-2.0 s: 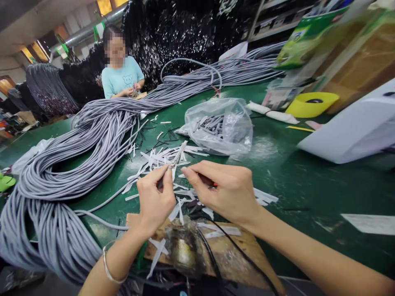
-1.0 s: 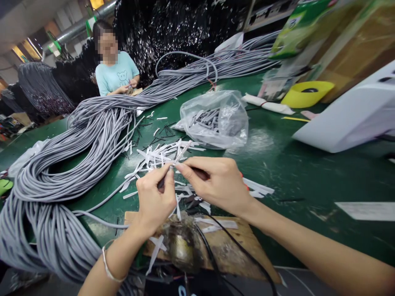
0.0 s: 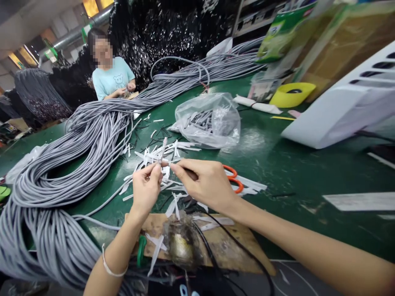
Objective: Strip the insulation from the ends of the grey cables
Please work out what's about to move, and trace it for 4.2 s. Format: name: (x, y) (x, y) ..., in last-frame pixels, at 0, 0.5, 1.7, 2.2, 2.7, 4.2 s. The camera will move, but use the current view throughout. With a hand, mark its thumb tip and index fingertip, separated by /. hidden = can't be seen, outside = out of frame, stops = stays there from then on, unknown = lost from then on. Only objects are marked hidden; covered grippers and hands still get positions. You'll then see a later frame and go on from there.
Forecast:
left hand: (164, 163)/(170, 167) (169, 167)/(175, 175) (166, 165)/(167, 179) (167, 171)/(175, 180) (159, 170)/(168, 179) (165, 167)/(165, 169)
right hand: (171, 164)/(181, 178) (171, 164)/(183, 180) (169, 166)/(175, 179) (171, 167)/(175, 180) (161, 201)/(165, 205) (175, 164)/(178, 172)

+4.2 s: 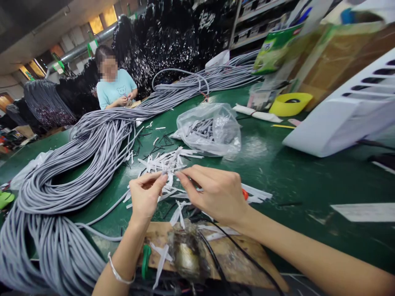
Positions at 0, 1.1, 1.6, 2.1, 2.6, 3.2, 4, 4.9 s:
grey cable: (163, 174) (165, 174) (173, 179) (167, 176) (170, 177) (161, 175) (167, 175) (163, 175)
left hand: (170, 175)/(169, 176) (172, 172)/(168, 191) (180, 177)/(177, 185) (170, 174)/(172, 185) (172, 176)/(175, 189) (163, 169)/(166, 175) (172, 177)/(174, 172) (165, 173)/(168, 174)
right hand: (179, 172)/(182, 180) (172, 172)/(175, 171) (174, 173)/(181, 175) (179, 164)/(180, 176) (177, 171)/(183, 187) (169, 197)/(173, 210) (176, 172)/(178, 185) (177, 178)/(177, 192)

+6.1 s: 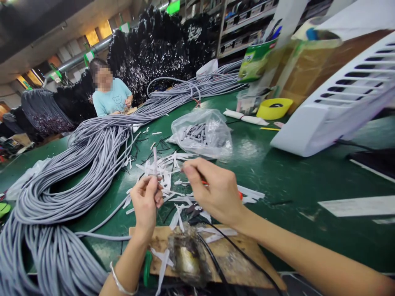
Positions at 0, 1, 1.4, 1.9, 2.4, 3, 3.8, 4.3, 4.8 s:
grey cable: (154, 173) (174, 185) (177, 187) (180, 189) (177, 202) (169, 179) (143, 181) (158, 183) (162, 183)
left hand: (157, 177)/(158, 177) (180, 190)/(182, 180) (183, 194)/(190, 187) (183, 200)/(191, 196) (187, 202)/(196, 214) (160, 191)/(169, 163) (149, 179)/(131, 158) (158, 183)/(158, 186) (161, 186)/(164, 187)
right hand: (182, 166)/(180, 171) (181, 168)/(178, 175) (179, 168)/(186, 179) (184, 182)/(179, 185) (180, 155)/(185, 165) (164, 189)/(166, 179) (172, 260)/(178, 270) (178, 171)/(182, 175) (186, 175)/(180, 179)

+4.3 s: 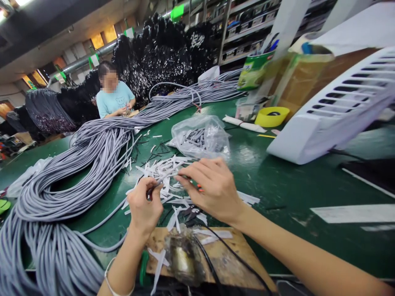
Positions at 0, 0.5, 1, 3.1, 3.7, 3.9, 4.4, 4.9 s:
grey cable: (157, 184) (161, 185) (161, 187) (173, 219) (167, 189) (166, 186) (163, 186) (158, 182)
left hand: (158, 184)/(157, 187) (160, 187)/(163, 188) (162, 187)/(162, 187) (178, 204)/(177, 227) (169, 191)/(165, 181) (168, 187)/(168, 180) (166, 184)/(160, 182) (164, 181)/(163, 177)
right hand: (177, 173)/(180, 177) (184, 177)/(178, 181) (172, 181)/(176, 186) (204, 140)/(216, 154) (170, 187)/(168, 167) (170, 185)/(175, 166) (177, 181)/(185, 164) (181, 173)/(188, 170)

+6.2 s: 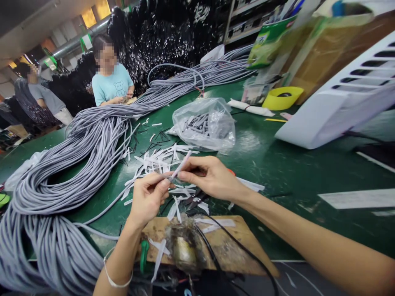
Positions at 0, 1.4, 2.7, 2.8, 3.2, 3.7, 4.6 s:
grey cable: (168, 179) (165, 177) (159, 177) (160, 179) (165, 177) (157, 171) (163, 176)
thin dark pick tool: hidden hidden (202, 194) (195, 185) (191, 190) (203, 227) (219, 207)
left hand: (177, 180)/(179, 177) (170, 181)/(173, 174) (160, 179)/(156, 175) (161, 180)/(160, 181) (162, 179)/(168, 182) (157, 169)/(163, 176) (170, 177)/(174, 178)
right hand: (172, 174)/(182, 181) (175, 172)/(175, 175) (178, 178)/(177, 186) (173, 175)/(173, 183) (179, 176)/(177, 188) (177, 202)/(173, 213) (181, 183)/(179, 189)

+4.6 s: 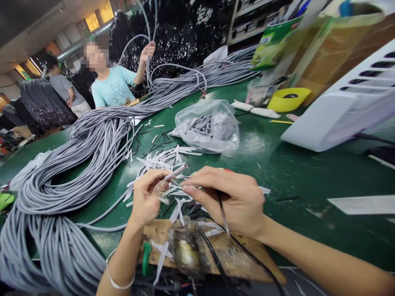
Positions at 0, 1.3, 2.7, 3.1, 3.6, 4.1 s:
grey cable: (165, 178) (169, 176) (169, 180) (165, 177) (168, 178) (180, 198)
thin dark pick tool: (223, 210) (219, 177) hidden hidden hidden hidden
left hand: (172, 179)/(176, 180) (170, 174)/(175, 174) (169, 182)/(174, 176) (164, 179)/(168, 173) (168, 180)/(169, 173) (180, 186)/(181, 181)
right hand: (184, 185)/(182, 191) (185, 169)/(187, 173) (176, 178)/(188, 190) (182, 178)/(178, 185) (179, 179)/(183, 194) (207, 134)/(212, 154)

